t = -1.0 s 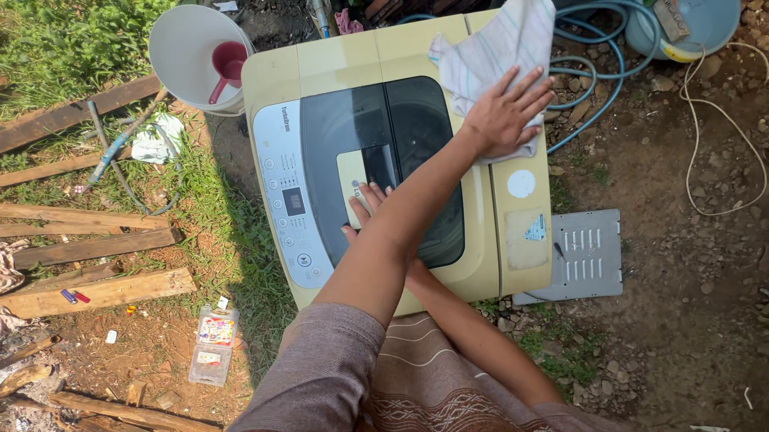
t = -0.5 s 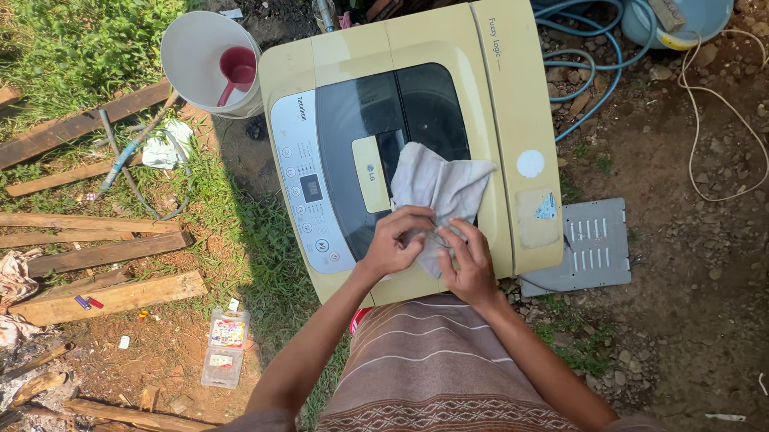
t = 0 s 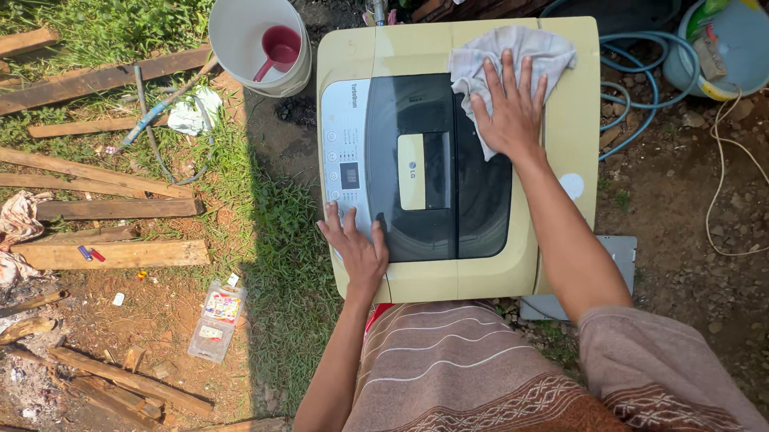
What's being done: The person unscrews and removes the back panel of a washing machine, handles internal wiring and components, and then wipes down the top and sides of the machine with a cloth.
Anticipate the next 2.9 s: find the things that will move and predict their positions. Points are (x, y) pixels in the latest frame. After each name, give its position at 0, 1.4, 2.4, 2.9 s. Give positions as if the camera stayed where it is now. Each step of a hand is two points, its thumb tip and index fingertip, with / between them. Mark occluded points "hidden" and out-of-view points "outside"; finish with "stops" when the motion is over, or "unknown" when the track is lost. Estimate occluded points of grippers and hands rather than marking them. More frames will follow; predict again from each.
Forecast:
white striped cloth: (511, 74) (538, 166) (529, 78) (550, 192)
left hand: (375, 222)/(350, 207) (400, 201)/(375, 186) (394, 203)/(368, 192) (412, 218)/(394, 202)
right hand: (472, 100)/(484, 60) (521, 189)/(524, 158) (533, 54)/(547, 30) (523, 210)/(550, 185)

